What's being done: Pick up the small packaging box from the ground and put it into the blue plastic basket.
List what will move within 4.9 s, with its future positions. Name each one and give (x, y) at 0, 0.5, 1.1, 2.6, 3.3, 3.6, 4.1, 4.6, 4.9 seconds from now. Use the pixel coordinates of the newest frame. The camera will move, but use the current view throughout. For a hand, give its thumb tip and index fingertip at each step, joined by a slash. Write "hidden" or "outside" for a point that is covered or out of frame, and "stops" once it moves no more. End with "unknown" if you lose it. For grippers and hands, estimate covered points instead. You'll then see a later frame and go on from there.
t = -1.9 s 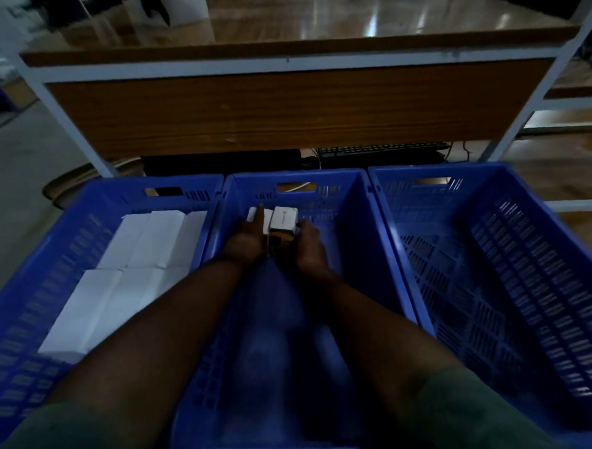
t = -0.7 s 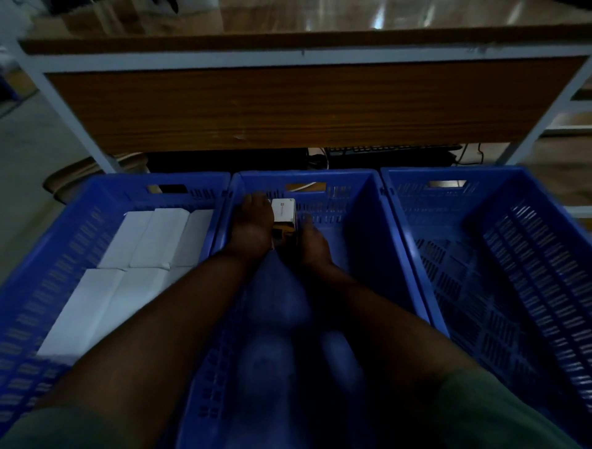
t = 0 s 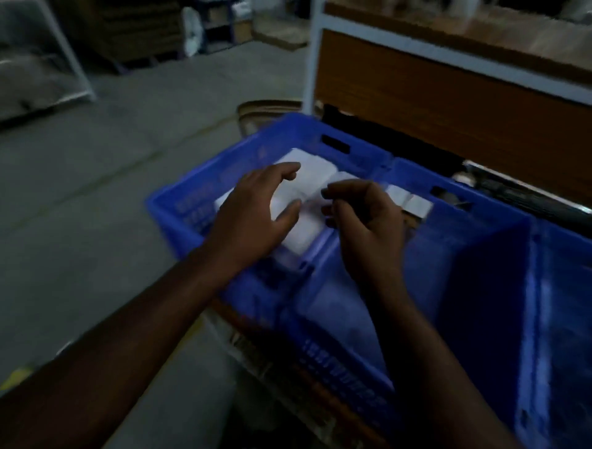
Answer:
small white charger box: hidden hidden outside outside outside outside outside (363, 230) (414, 211)
small white charger box: hidden outside outside outside outside outside (44, 284) (438, 248) (450, 228)
left hand: (296, 204)/(295, 169) outside outside outside outside outside outside (370, 256)/(384, 160) (408, 235)/(434, 170)
right hand: (341, 204)/(332, 190) outside outside outside outside outside outside/(36, 250) (388, 281)/(501, 209) (420, 252)/(489, 198)

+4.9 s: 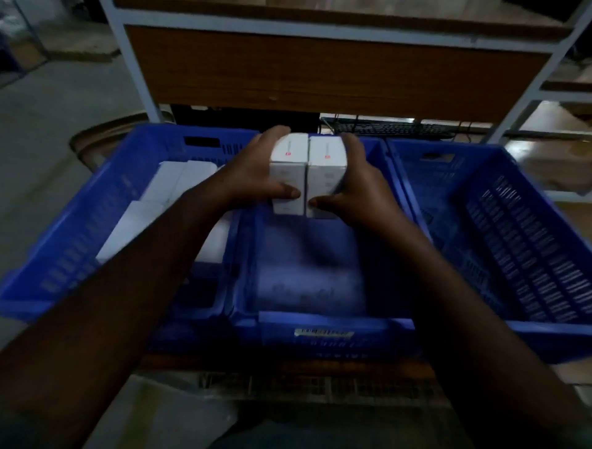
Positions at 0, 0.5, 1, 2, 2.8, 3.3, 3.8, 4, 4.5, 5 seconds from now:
small white charger box: (290, 171) (289, 190) (294, 189) (332, 168) (329, 165) (327, 166) (327, 166) (327, 166) hidden hidden
small white charger box: (326, 173) (309, 202) (308, 204) (343, 174) (343, 174) (346, 172) (347, 175) (347, 175) hidden hidden
left hand: (297, 195)/(290, 131) (288, 213)/(285, 170) (286, 212)/(281, 173) (323, 190)/(318, 159) (310, 195)/(315, 165) (304, 198)/(304, 166) (295, 183)/(298, 166) (266, 203)/(267, 186) outside unknown
right hand: (314, 203)/(339, 136) (304, 220)/(322, 190) (308, 219)/(322, 192) (348, 180)/(353, 170) (320, 193)/(346, 178) (323, 193)/(361, 173) (321, 190)/(318, 183) (295, 201)/(286, 184) outside unknown

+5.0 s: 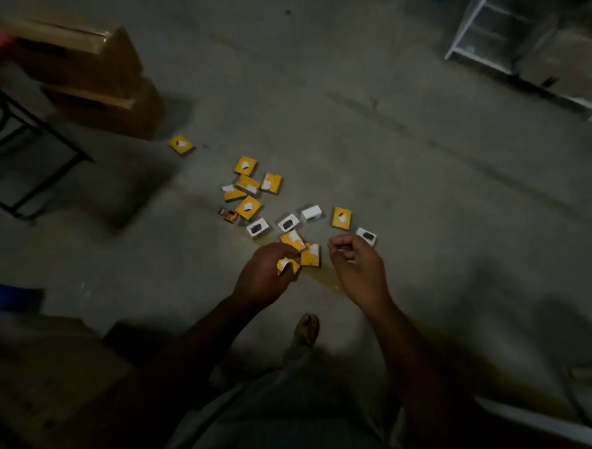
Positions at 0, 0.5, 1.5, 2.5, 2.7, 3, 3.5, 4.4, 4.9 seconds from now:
small white and brown charger box: (258, 228) (258, 228) (265, 221) (271, 195) (278, 190) (308, 196) (344, 277) hidden hidden
small white charger box: (289, 223) (289, 223) (289, 218) (285, 206) (295, 195) (324, 215) (355, 311) hidden hidden
left hand: (290, 265)/(294, 254) (283, 209)/(285, 199) (269, 228)/(264, 216) (274, 197)/(268, 184) (281, 190)/(276, 180) (312, 197)/(309, 189) (351, 289)/(357, 277) unknown
right hand: (333, 250)/(330, 244) (319, 195)/(318, 193) (280, 218)/(290, 220) (286, 205)/(293, 199) (298, 192)/(303, 187) (325, 210)/(334, 206) (348, 299)/(374, 306) unknown

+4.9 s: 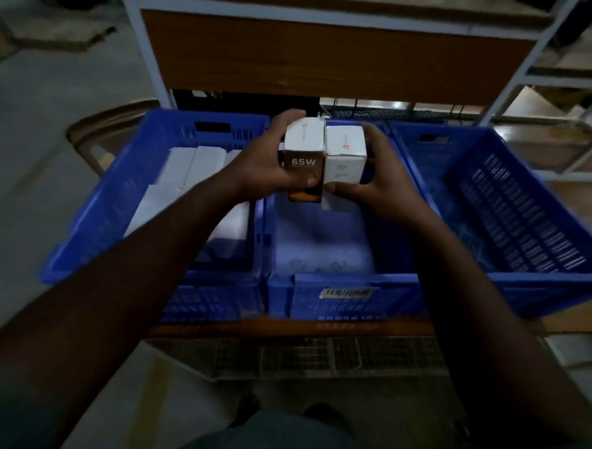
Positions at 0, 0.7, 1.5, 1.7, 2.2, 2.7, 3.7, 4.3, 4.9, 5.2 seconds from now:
small white and brown charger box: (304, 160) (295, 181) hidden hidden hidden (289, 174) stops
small white charger box: (344, 165) (308, 190) (308, 175) stops
left hand: (312, 182)/(304, 116) (306, 176)/(299, 151) (294, 171)/(287, 152) (296, 175)/(289, 149) (304, 173)/(300, 142) (205, 276)/(200, 255) outside outside outside outside
right hand: (329, 184)/(354, 129) (314, 199)/(322, 172) (314, 191)/(317, 155) (314, 191)/(326, 149) (326, 170)/(321, 156) (237, 244)/(215, 231) outside outside outside outside

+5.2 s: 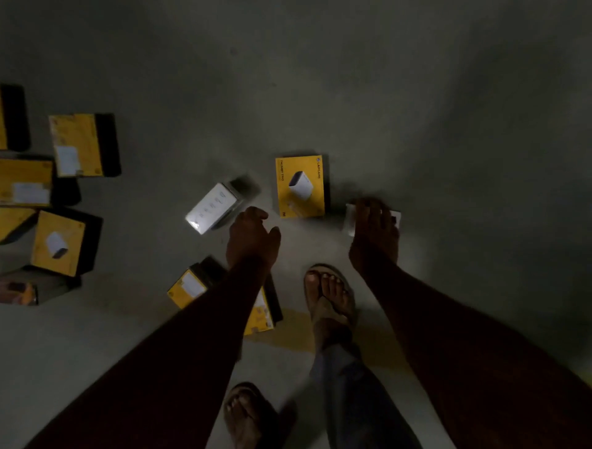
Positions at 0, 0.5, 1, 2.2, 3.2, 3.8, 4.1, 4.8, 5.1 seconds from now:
small white charger box: (212, 207) (223, 200) (297, 283) hidden hidden hidden hidden hidden hidden
small white charger box: (372, 220) (316, 248) (374, 305) hidden hidden hidden hidden hidden hidden
left hand: (277, 227)/(268, 215) (237, 222)/(203, 186) (308, 291)/(284, 264) unknown
right hand: (361, 247)/(363, 203) (305, 270)/(323, 228) (364, 303)/(398, 272) unknown

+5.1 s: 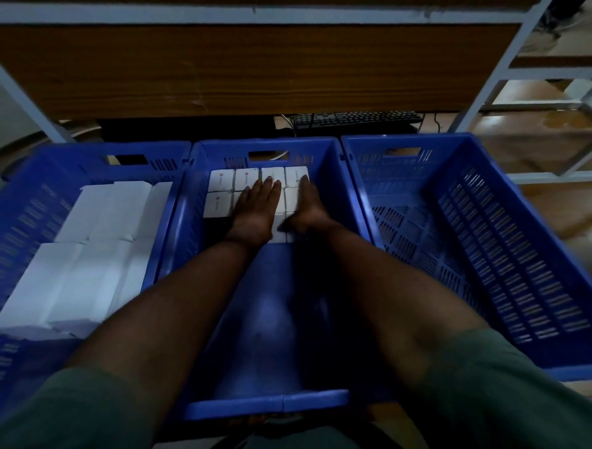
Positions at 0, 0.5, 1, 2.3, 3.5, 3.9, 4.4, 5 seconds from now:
left hand: (269, 231)/(274, 181) (273, 236)/(276, 179) (270, 240)/(266, 177) outside unknown

